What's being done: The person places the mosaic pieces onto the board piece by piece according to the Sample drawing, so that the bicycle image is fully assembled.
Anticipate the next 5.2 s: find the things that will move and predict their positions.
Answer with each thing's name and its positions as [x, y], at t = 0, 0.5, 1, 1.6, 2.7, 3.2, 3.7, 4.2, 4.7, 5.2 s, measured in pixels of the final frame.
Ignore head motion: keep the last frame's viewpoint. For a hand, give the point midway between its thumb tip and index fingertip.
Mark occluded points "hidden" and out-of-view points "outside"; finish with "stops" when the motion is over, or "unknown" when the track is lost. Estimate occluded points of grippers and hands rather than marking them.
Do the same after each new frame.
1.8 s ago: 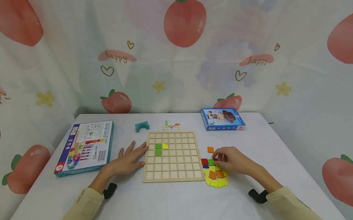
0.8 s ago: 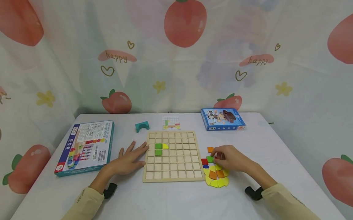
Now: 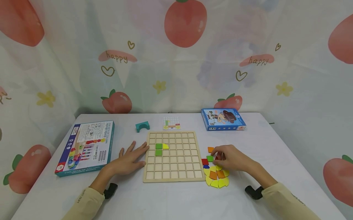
green square tile: [210, 158] [210, 158] [208, 156] [198, 157] [180, 157] [168, 158] [162, 159] [160, 160] stops
right hand: [218, 160] [218, 160] [216, 159] [206, 159] [188, 159] [177, 159] [170, 160] [167, 160] stops

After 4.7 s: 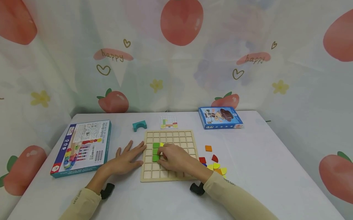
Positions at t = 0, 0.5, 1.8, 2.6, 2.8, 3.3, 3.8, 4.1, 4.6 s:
right hand: [164, 159] [163, 159] [182, 159] [201, 162] [206, 163] [215, 164] stops

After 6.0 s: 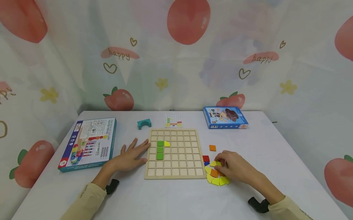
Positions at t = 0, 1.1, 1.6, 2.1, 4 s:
yellow quarter-circle tile: [213, 164] [198, 161] [183, 161] [174, 161] [151, 164]
right hand: [220, 167] [205, 162] [191, 163] [181, 163] [159, 165]

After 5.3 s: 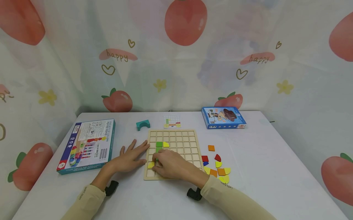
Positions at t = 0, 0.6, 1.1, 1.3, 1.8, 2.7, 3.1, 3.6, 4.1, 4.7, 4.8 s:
right hand: [159, 165] [164, 164] [177, 162] [186, 162] [207, 164] [224, 166] [225, 165] [222, 166] [218, 165] stops

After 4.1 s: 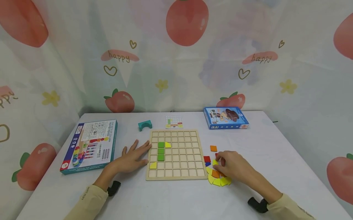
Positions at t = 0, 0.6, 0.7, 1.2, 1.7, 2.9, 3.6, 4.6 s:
yellow quarter-circle tile: [216, 163] [216, 163] [216, 162] [214, 162] [202, 161] [170, 164] [160, 164] [161, 164]
right hand: [220, 166] [220, 165] [220, 165] [218, 164] [207, 163] [174, 164] [166, 166] [165, 166]

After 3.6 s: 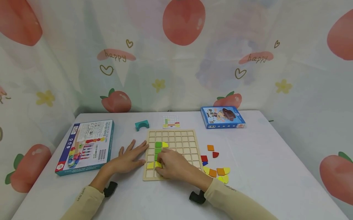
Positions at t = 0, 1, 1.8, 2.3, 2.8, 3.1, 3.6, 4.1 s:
right hand: [163, 166] [162, 166] [168, 166] [180, 165] [194, 162] [205, 162] [218, 163] [230, 167]

